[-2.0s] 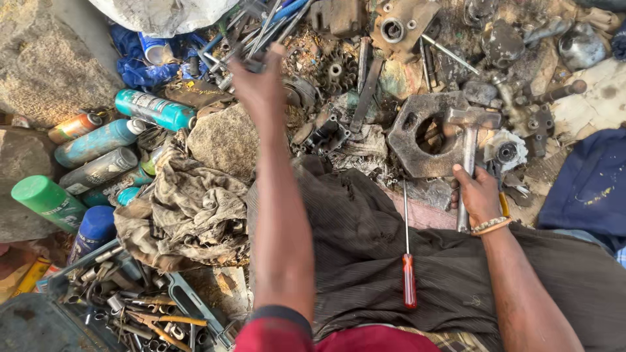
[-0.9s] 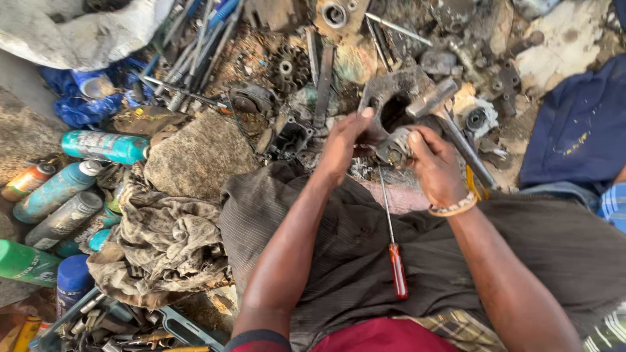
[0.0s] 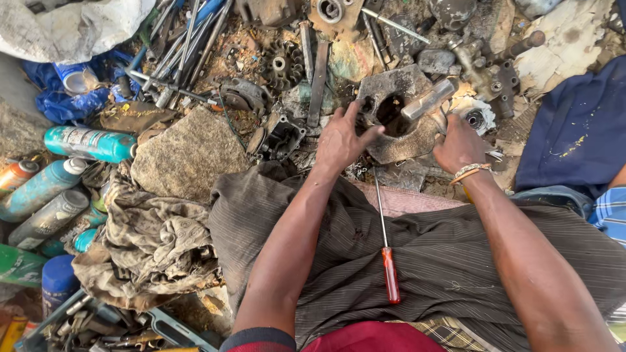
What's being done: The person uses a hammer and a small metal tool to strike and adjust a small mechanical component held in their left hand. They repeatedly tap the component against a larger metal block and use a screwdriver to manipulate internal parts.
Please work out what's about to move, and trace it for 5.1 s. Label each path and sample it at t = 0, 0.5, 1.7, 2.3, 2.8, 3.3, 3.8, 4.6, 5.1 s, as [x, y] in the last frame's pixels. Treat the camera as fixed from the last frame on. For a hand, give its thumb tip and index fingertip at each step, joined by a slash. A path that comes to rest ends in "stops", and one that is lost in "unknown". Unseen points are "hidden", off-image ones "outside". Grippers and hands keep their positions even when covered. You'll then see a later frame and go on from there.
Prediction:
steel hammer with metal handle: [438, 117] [423, 124] [416, 152] [398, 144] [410, 138] [437, 105] [434, 106] [426, 122] [426, 122]
red-handled screwdriver: [384, 238] [384, 238] [384, 238] [384, 238] [384, 238] [384, 238] [384, 238] [380, 235] [408, 215]
small metal carburetor component: [363, 124] [360, 126] [370, 126] [364, 128] [361, 136] [383, 124] [374, 109] [309, 106] [306, 109]
left hand: [383, 131]/[355, 101] [363, 141]/[356, 119] [368, 142]/[361, 120] [368, 141]/[362, 118] [367, 140]/[361, 116] [384, 144]/[384, 112] [365, 110]/[373, 87] [294, 89]/[312, 85] [293, 82]/[304, 92]
right hand: [440, 141]/[449, 129] [415, 139]/[420, 143] [405, 160]/[413, 162] [390, 155]/[410, 156] [402, 139]/[419, 120] [434, 124]/[450, 112] [421, 144]/[426, 146] [392, 277]/[390, 247] [428, 249]/[433, 227]

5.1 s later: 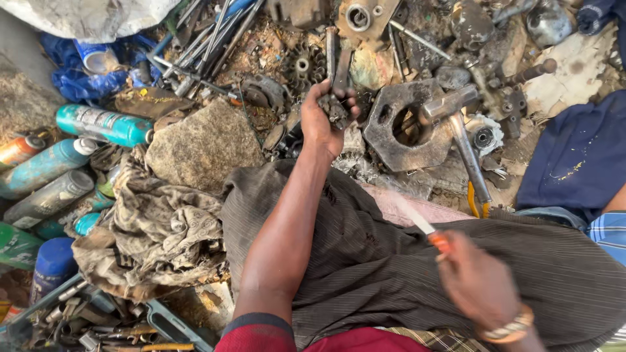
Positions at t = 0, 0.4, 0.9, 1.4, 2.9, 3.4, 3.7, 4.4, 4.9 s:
red-handled screwdriver: [421, 223] [477, 154] [401, 209] [382, 205] [407, 198] [427, 270] [428, 261] [441, 220] [465, 159]
small metal carburetor component: [334, 110] [336, 107] [330, 105] [327, 105] [332, 112] [331, 191] [330, 183] [336, 167] [344, 155]
left hand: [324, 83]/[333, 93] [322, 77]/[335, 93] [296, 82]/[318, 93] [295, 80]/[316, 92] [308, 80]/[330, 94] [308, 165]/[322, 173] [309, 160]/[323, 166] [312, 145]/[327, 154] [336, 140]/[348, 145]
right hand: [440, 257]/[445, 236] [483, 190]/[498, 176] [427, 249]/[435, 232] [398, 248]/[409, 228] [436, 224]/[429, 218] [477, 302]/[462, 279] [471, 284]/[467, 283] [479, 246]/[470, 227] [619, 118]/[597, 88]

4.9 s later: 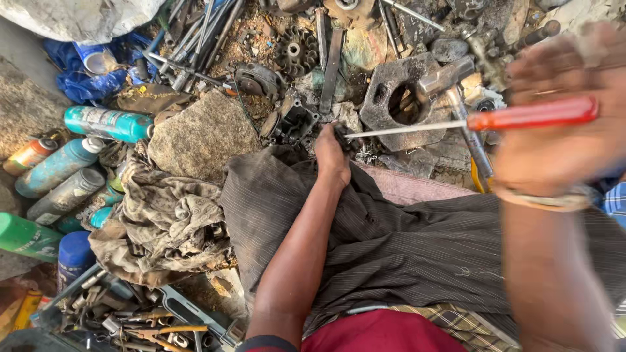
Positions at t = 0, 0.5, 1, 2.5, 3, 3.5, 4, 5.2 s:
red-handled screwdriver: [455, 124] [454, 98] [448, 96] [449, 75] [450, 75] [452, 74] [462, 78] [365, 141]
small metal carburetor component: [340, 135] [358, 141] [358, 139] [361, 139] [361, 138] [361, 137] [363, 136] [367, 133]
left hand: [331, 120]/[343, 125] [343, 115]/[362, 130] [341, 115]/[361, 129] [344, 114]/[362, 130] [346, 115]/[363, 130] [345, 113]/[361, 129] [348, 110]/[362, 128] [356, 114]/[352, 131]
right hand: [614, 64]/[590, 34] [405, 115]/[416, 101] [407, 120]/[416, 98] [400, 108]/[413, 81] [409, 105]/[418, 74] [409, 101]/[420, 69] [405, 93]/[420, 64] [372, 136]/[374, 129]

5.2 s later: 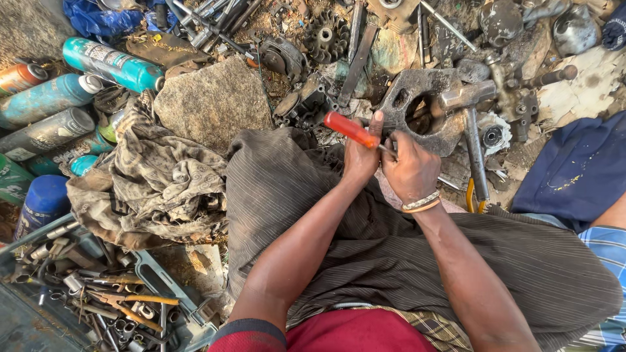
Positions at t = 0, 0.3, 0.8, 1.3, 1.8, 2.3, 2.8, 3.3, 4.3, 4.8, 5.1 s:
red-handled screwdriver: [383, 148] [388, 149] [452, 107] outside [422, 154] [400, 158] [408, 152] [514, 173] [495, 147] [494, 159] [508, 175]
small metal carburetor component: [385, 140] [389, 141] [376, 141] [356, 110] [392, 149] [375, 150] [377, 147] [367, 148] [371, 149] [374, 150] [370, 141]
left hand: [379, 119]/[367, 135] [384, 118]/[370, 134] [364, 112]/[346, 124] [357, 116]/[349, 119] [379, 129]/[389, 132] [357, 121]/[375, 129] [358, 116]/[370, 133] [347, 115]/[363, 135] stops
right hand: [390, 144]/[394, 137] [390, 143]/[395, 137] [431, 106]/[430, 109] [341, 4]/[355, 27] [389, 164]/[407, 151] [377, 167]/[389, 152] [387, 164]/[397, 149] [530, 180]/[550, 172] [436, 141]/[443, 136] [442, 156]/[453, 154] [455, 162]/[468, 158]

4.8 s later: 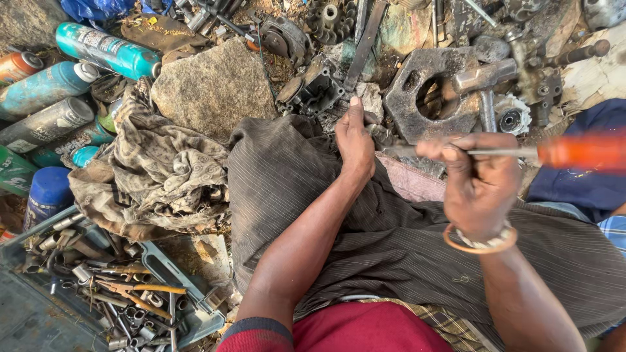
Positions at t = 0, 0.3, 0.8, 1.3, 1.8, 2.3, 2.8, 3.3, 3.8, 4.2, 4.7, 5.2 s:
red-handled screwdriver: [514, 153] [530, 172] [446, 111] [382, 158] [393, 155] stops
small metal carburetor component: [380, 138] [376, 129] [369, 131] [391, 129] [450, 138] [461, 148] [477, 147] [385, 105] [389, 102] [393, 102] [386, 104] [386, 104]
flat steel chisel: [365, 46] [365, 46] [365, 46] [365, 46] [365, 46] [365, 46] [365, 46] [365, 46] [365, 46] [365, 46] [375, 26] [381, 26]
left hand: [353, 99]/[372, 122] [355, 97]/[373, 123] [352, 103]/[358, 108] [386, 115]/[391, 107] [446, 138]/[450, 119] [458, 159]/[464, 129] [471, 161]/[481, 127] [392, 118]/[394, 93] [388, 120]/[392, 83] [396, 124]/[391, 79] [366, 56]/[353, 46] [391, 36]/[382, 29]
right hand: [454, 147]/[466, 144] [468, 154]/[483, 150] [444, 129]/[446, 127] [393, 162]/[403, 163] [462, 164]/[481, 141] [482, 160]/[494, 145] [479, 167]/[502, 151] [493, 123]/[502, 117] [466, 136]/[496, 112] [475, 128]/[488, 119] [471, 130]/[493, 116] [469, 129]/[488, 118]

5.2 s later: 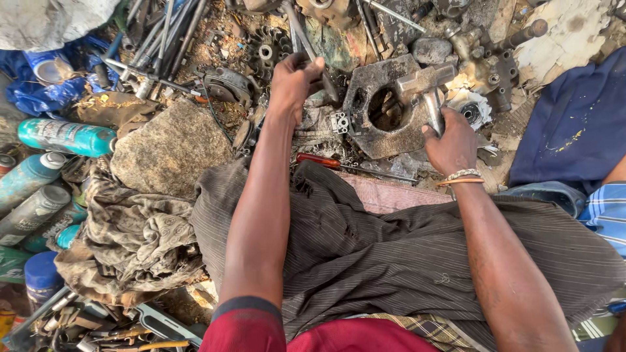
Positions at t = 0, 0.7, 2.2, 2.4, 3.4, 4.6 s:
steel hammer with metal handle: [432, 108] [435, 106] [439, 119] [439, 119] [439, 119] [458, 105]
small metal carburetor component: [339, 122] [341, 123] [343, 121] [354, 117] [357, 121] [376, 126]
flat steel chisel: [311, 54] [318, 100] [356, 104] [393, 116] [409, 112] [403, 111]
left hand: [323, 61]/[315, 54] [348, 122]/[337, 103] [342, 130]/[348, 103] [352, 132]/[356, 106] [351, 136]/[359, 105] [392, 123]/[385, 110]
right hand: [426, 128]/[443, 113] [428, 127]/[445, 111] [365, 106]/[370, 95] [404, 105]/[415, 85] [404, 107]/[418, 97] [443, 134]/[443, 139]

